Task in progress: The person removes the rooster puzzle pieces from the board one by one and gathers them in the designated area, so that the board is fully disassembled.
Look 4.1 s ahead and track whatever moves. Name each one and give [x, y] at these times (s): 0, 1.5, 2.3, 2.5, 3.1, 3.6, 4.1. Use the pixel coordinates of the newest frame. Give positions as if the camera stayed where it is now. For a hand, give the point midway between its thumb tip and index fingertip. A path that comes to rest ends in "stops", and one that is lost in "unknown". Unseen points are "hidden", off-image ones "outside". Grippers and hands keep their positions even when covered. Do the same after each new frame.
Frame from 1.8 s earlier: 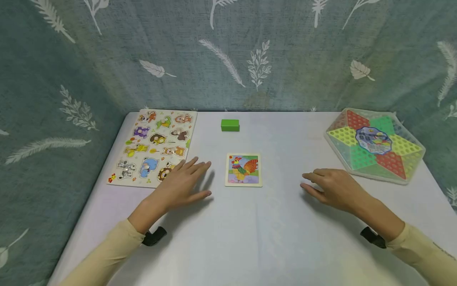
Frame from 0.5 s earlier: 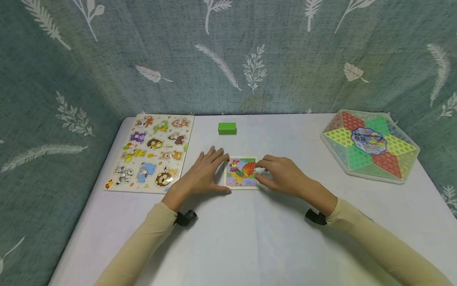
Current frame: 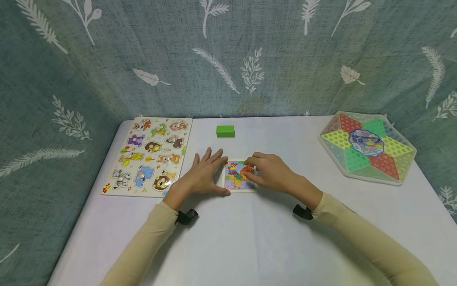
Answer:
right hand: [239, 171] [220, 167] stops

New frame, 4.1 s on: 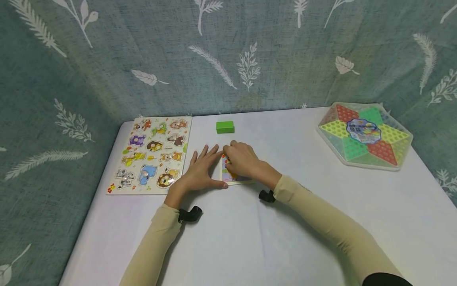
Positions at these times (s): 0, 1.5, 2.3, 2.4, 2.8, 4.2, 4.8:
rooster head puzzle piece: [226, 159] [228, 159] [229, 152] [233, 151] [246, 149] [267, 152] [266, 153]
right hand: [220, 159] [220, 159] [221, 156] [225, 155] [238, 151] [259, 154] [257, 156]

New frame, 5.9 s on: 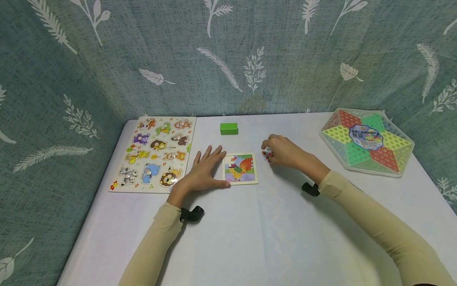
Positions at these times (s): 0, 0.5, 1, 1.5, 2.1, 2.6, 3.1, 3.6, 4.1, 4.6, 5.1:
blue and green puzzle piece: [239, 158] [239, 158] [239, 158] [239, 158] hidden hidden hidden hidden [237, 155] [251, 149] [262, 151]
right hand: [259, 154] [242, 154] [231, 158] [227, 162] [228, 162] [228, 162] [229, 162] [229, 161] [229, 158] [242, 152] [252, 153]

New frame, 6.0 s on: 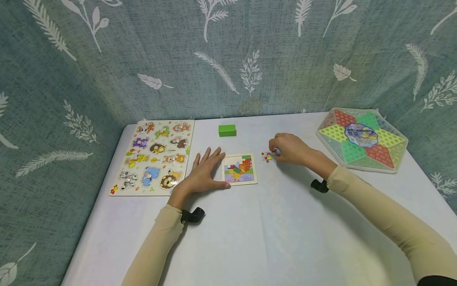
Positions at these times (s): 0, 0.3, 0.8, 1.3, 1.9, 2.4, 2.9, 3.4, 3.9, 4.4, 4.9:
right hand: [268, 155] [271, 156] [271, 157] [271, 157] [265, 153] [253, 153] [243, 158] [238, 162] stops

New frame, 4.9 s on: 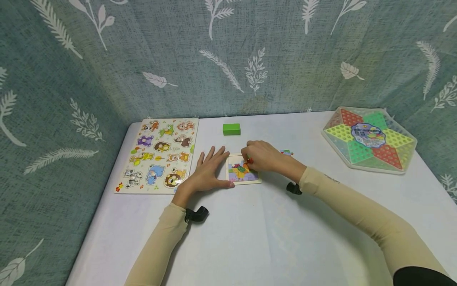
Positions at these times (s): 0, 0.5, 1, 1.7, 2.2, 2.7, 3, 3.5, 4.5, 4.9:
green and red puzzle piece: [249, 160] [249, 158] [250, 156] [259, 153] [270, 151] [286, 148] [294, 148] [302, 149] stops
right hand: [241, 163] [240, 158] [241, 157] [250, 155] [261, 154] [275, 151] [283, 150] [289, 151] stops

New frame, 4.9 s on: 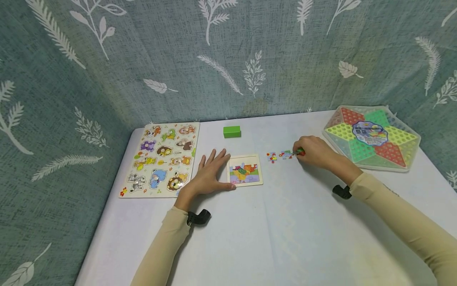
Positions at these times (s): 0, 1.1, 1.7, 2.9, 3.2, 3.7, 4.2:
right hand: [290, 155] [271, 151] [254, 153] [232, 162] [228, 164] [227, 170] [226, 170]

